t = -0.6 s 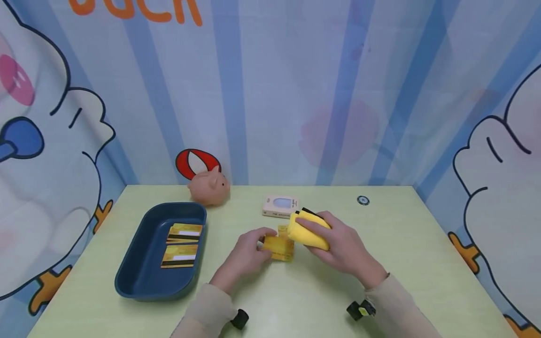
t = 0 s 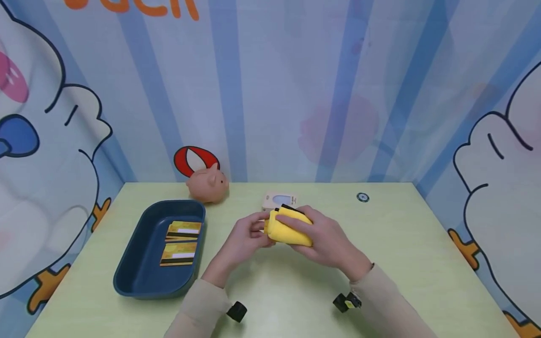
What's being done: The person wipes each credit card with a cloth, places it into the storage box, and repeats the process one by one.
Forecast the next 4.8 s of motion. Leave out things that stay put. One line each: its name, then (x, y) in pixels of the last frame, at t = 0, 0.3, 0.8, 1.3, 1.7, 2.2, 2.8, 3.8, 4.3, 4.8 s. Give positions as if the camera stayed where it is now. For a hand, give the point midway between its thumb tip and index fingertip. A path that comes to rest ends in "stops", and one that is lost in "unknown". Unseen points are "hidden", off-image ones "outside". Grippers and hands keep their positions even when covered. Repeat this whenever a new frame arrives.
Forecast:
yellow cleaning cloth: (290, 227) (282, 230) (289, 231) (300, 229) (307, 228) (320, 228) (319, 229) (303, 229) (285, 235) (286, 237)
gold credit card: (267, 228) (267, 227) (265, 226) (271, 228) (268, 227) (266, 226) (270, 235) (280, 239) (275, 236) (271, 233)
left hand: (274, 221) (276, 223) (272, 219) (265, 219) (261, 219) (257, 218) (262, 225) (271, 228) stops
right hand: (282, 226) (276, 231) (282, 232) (291, 228) (297, 227) (308, 225) (308, 226) (294, 228) (278, 235) (279, 237)

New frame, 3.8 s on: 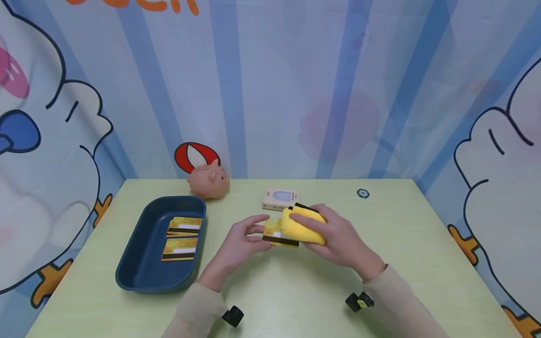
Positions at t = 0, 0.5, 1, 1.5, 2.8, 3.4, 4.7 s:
yellow cleaning cloth: (303, 225) (285, 231) (286, 233) (298, 230) (316, 232) stops
gold credit card: (280, 235) (276, 232) (272, 229) (267, 226) (190, 220) (170, 253) (171, 272)
left hand: (271, 225) (276, 227) (273, 224) (264, 218) (188, 212) (173, 239) (178, 248)
right hand: (295, 224) (278, 231) (279, 233) (288, 232) (305, 232) stops

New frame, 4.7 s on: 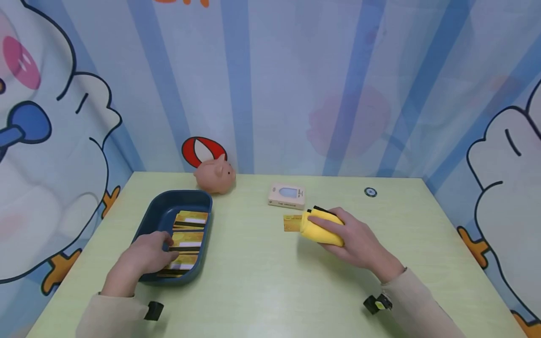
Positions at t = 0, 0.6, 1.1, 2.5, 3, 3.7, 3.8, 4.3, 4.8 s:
yellow cleaning cloth: (322, 227) (329, 227) (327, 227) (325, 228) (320, 229) (314, 227) (313, 227) (309, 226) (297, 224)
gold credit card: (293, 223) (293, 223) (293, 223) (295, 224) (290, 228) (285, 228) (284, 227) (281, 223) hidden
left hand: (184, 242) (250, 234) (280, 228) (287, 216) (284, 225) (279, 225) (278, 224) (276, 215) (284, 218)
right hand: (311, 227) (317, 227) (315, 226) (313, 227) (309, 228) (303, 227) (302, 226) (299, 225) (289, 224)

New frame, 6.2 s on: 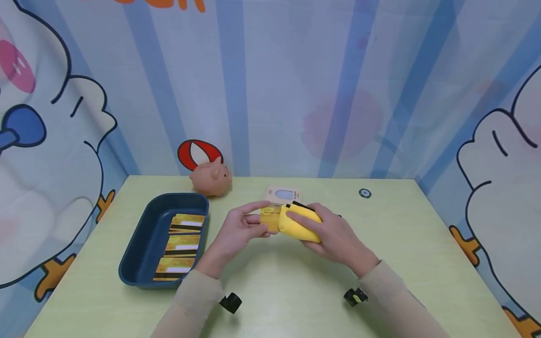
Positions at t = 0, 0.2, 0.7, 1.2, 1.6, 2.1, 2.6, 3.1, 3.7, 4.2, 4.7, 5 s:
yellow cleaning cloth: (301, 223) (305, 223) (317, 223) (319, 223) (319, 223) (317, 222) (316, 223) (308, 223) (279, 225) (277, 226) (290, 226) (299, 227)
left hand: (269, 210) (268, 211) (267, 214) (265, 216) (265, 217) (268, 220) (270, 220) (268, 217) (276, 220) (273, 217) (269, 216) (266, 217)
right hand: (291, 222) (296, 223) (306, 221) (307, 221) (307, 221) (307, 221) (306, 222) (299, 222) (272, 225) (270, 227) (283, 225) (291, 227)

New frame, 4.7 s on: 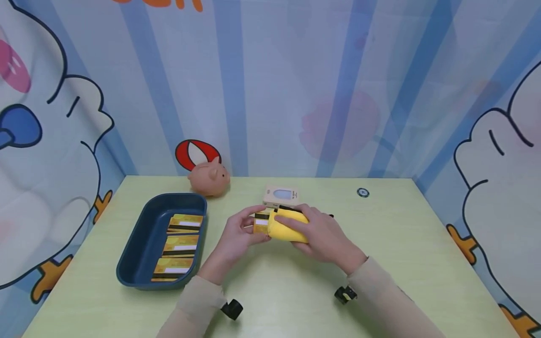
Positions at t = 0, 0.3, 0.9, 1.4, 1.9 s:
yellow cleaning cloth: (288, 225) (297, 227) (311, 226) (331, 228) (355, 240)
gold credit card: (263, 223) (266, 224) (252, 225) (206, 222) (172, 239)
left hand: (268, 216) (265, 217) (249, 214) (207, 211) (178, 226)
right hand: (282, 225) (289, 226) (301, 225) (320, 225) (340, 229)

